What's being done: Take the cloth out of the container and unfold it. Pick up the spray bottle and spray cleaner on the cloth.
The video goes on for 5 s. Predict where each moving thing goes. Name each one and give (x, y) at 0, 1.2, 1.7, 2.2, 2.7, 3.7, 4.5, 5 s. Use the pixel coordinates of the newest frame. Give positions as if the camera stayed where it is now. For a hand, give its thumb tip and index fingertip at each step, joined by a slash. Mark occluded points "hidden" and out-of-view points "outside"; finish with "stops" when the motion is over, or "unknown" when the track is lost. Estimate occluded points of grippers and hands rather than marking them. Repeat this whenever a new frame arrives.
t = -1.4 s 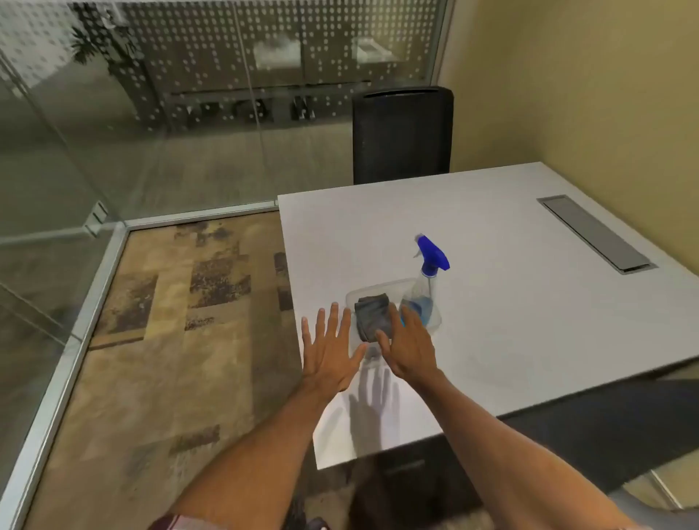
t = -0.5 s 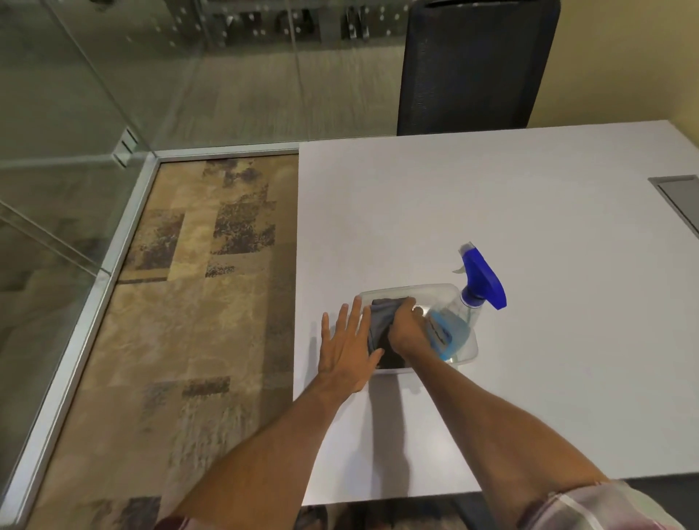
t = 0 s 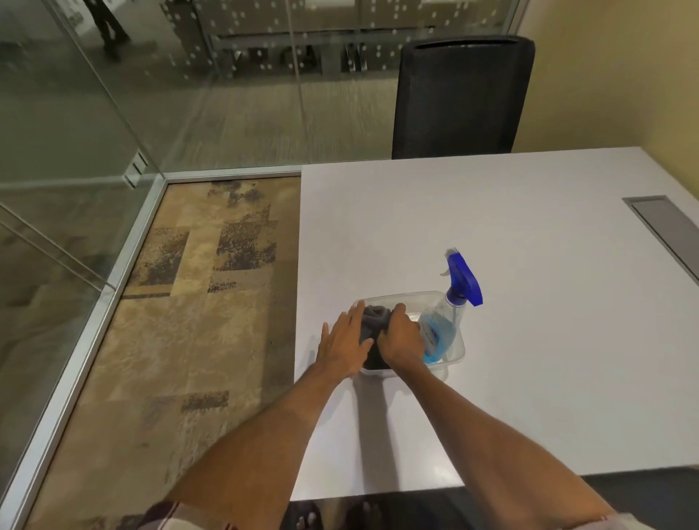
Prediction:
gray cleaning cloth: (375, 333) (310, 282) (303, 270) (321, 285) (332, 247) (338, 220) (324, 132) (312, 138)
spray bottle with blue nozzle: (447, 316) (447, 316) (447, 316) (447, 316) (447, 316) (440, 331) (373, 316) (359, 312)
left hand: (372, 335)/(359, 299) (299, 251)/(296, 235) (255, 255)/(255, 247) (332, 244)/(330, 200) (333, 187)/(340, 179) (325, 153)/(331, 146) (306, 36)/(315, 31) (296, 47)/(303, 40)
right hand: (381, 320)/(394, 312) (332, 265)/(332, 243) (340, 234)/(343, 225) (314, 225)/(323, 210) (428, 209)/(455, 192) (432, 287)/(442, 283) (350, 205)/(368, 193) (337, 203)/(350, 211)

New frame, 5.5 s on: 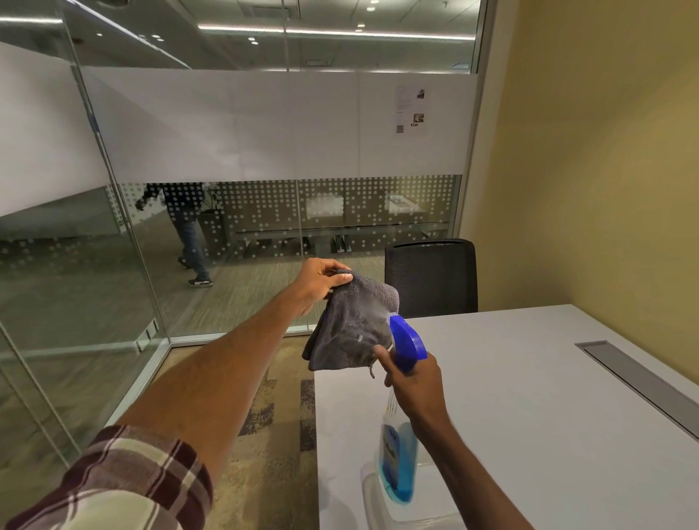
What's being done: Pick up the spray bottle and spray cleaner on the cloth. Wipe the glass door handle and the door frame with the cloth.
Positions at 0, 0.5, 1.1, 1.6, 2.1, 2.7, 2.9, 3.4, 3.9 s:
gray cleaning cloth: (353, 322) (356, 316) (359, 332) (355, 339) (349, 370) (350, 376) (351, 377) (342, 391) (214, 475)
spray bottle with blue nozzle: (399, 428) (402, 464) (410, 439) (434, 436) (462, 456) (469, 463) (469, 465) (464, 471) (464, 471)
left hand: (349, 279)/(352, 275) (347, 272)/(350, 269) (355, 289)/(359, 285) (349, 299)/(352, 296) (341, 329)/(344, 326) (340, 337)/(341, 330) (341, 338)/(341, 331) (324, 352)/(328, 344) (187, 421)/(192, 413)
right hand: (379, 349)/(385, 356) (379, 388)/(387, 395) (388, 366)/(395, 370) (416, 376)/(422, 362) (436, 409)/(444, 392) (439, 427)/(446, 408) (440, 431)/(447, 413) (443, 461)/(474, 440) (255, 439)/(282, 387)

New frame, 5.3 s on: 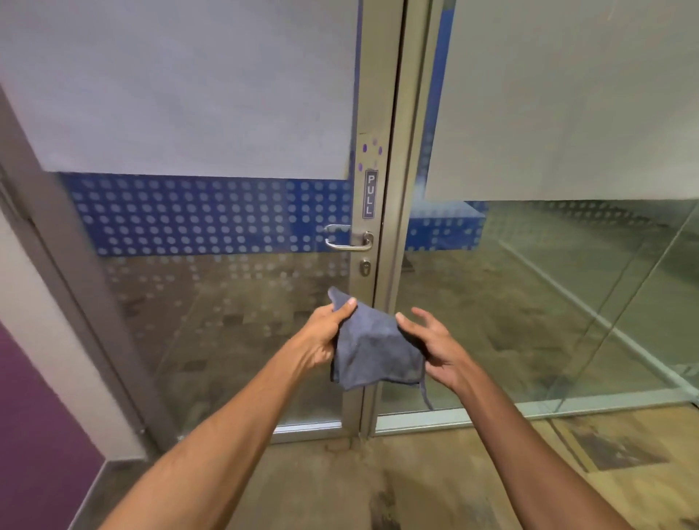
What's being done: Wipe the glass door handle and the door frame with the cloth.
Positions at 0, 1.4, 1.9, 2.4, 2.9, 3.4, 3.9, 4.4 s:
gray cleaning cloth: (375, 345) (342, 234) (375, 213) (391, 234) (358, 241) (350, 244) (358, 242) (367, 236)
left hand: (357, 302)/(365, 310) (329, 225)/(323, 220) (361, 232)/(362, 214) (321, 178)/(308, 143) stops
right hand: (394, 314)/(398, 310) (355, 239)/(362, 253) (375, 211)/(364, 211) (391, 230)/(397, 225) (353, 251)/(363, 238) (319, 239)/(325, 239) (360, 253)/(361, 234) (379, 253)/(363, 230)

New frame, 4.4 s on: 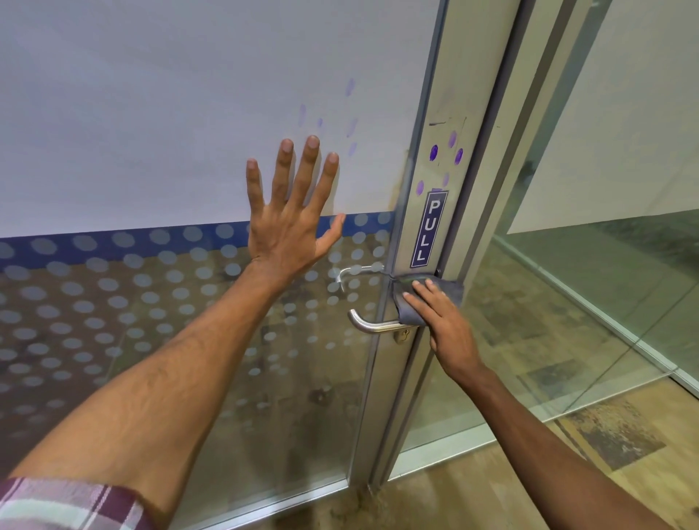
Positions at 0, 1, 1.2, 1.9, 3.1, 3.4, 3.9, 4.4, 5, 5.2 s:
gray cleaning cloth: (418, 297) (424, 344) (419, 336) (351, 344) (419, 330) (430, 330) (483, 174) (422, 221) (416, 213) (441, 140)
left hand: (344, 212)/(327, 152) (343, 211)/(327, 151) (343, 209)/(326, 148) (343, 210)/(326, 150) (344, 211)/(327, 149) (351, 195)/(333, 131) (340, 212)/(326, 151) stops
right hand: (440, 326)/(411, 288) (442, 338)/(434, 328) (443, 323)/(419, 315) (376, 339)/(357, 327) (424, 334)/(420, 313) (451, 323)/(441, 311) (463, 181)/(480, 162) (399, 236)/(439, 209) (389, 234)/(424, 194) (418, 155)/(463, 117)

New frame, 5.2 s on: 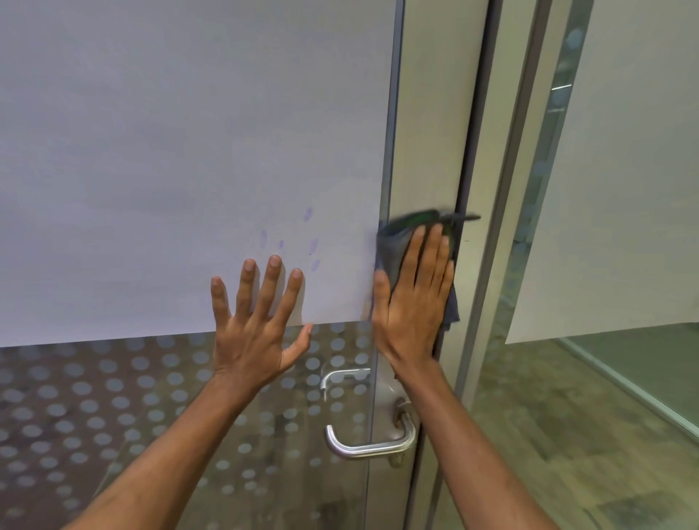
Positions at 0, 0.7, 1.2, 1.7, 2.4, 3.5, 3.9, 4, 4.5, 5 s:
gray cleaning cloth: (406, 254) (390, 304) (396, 223) (407, 318) (403, 329) (409, 377) (395, 412) (394, 418) (391, 423) (411, 414)
right hand: (384, 267)/(427, 232) (366, 338)/(394, 292) (377, 242)/(412, 197) (384, 324)/(431, 293) (378, 340)/(429, 313) (404, 411)/(419, 359) (391, 435)/(398, 386) (381, 443)/(382, 389) (412, 434)/(388, 401) (412, 438)/(383, 396)

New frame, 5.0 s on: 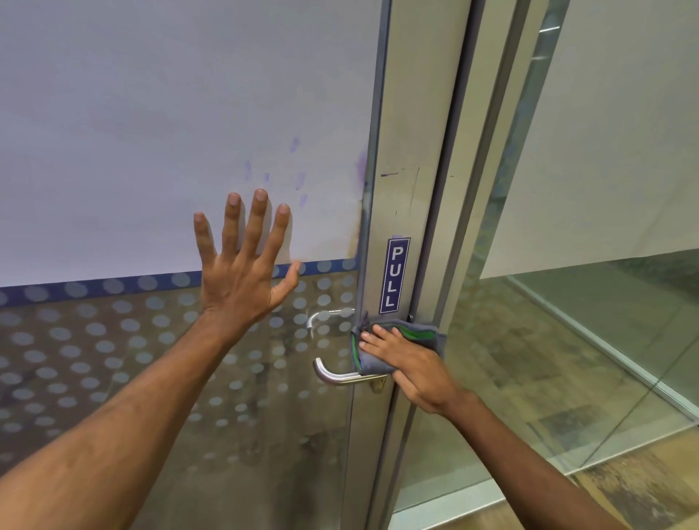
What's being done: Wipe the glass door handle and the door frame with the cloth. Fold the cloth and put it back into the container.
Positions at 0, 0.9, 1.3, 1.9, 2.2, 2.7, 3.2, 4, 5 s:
gray cleaning cloth: (393, 344) (323, 392) (325, 440) (377, 386) (356, 385) (351, 381) (344, 390) (370, 437) hidden
left hand: (298, 258)/(279, 203) (297, 258)/(277, 201) (298, 257)/(277, 201) (299, 257)/(277, 200) (299, 257)/(277, 200) (298, 258)/(278, 201) (298, 258)/(277, 201) (329, 349)/(334, 316) unknown
right hand: (394, 365)/(367, 330) (347, 391)/(334, 370) (357, 436)/(346, 424) (366, 388)/(371, 378) (356, 381)/(377, 368) (350, 386)/(372, 362) (353, 397)/(356, 370) (400, 427)/(371, 407) unknown

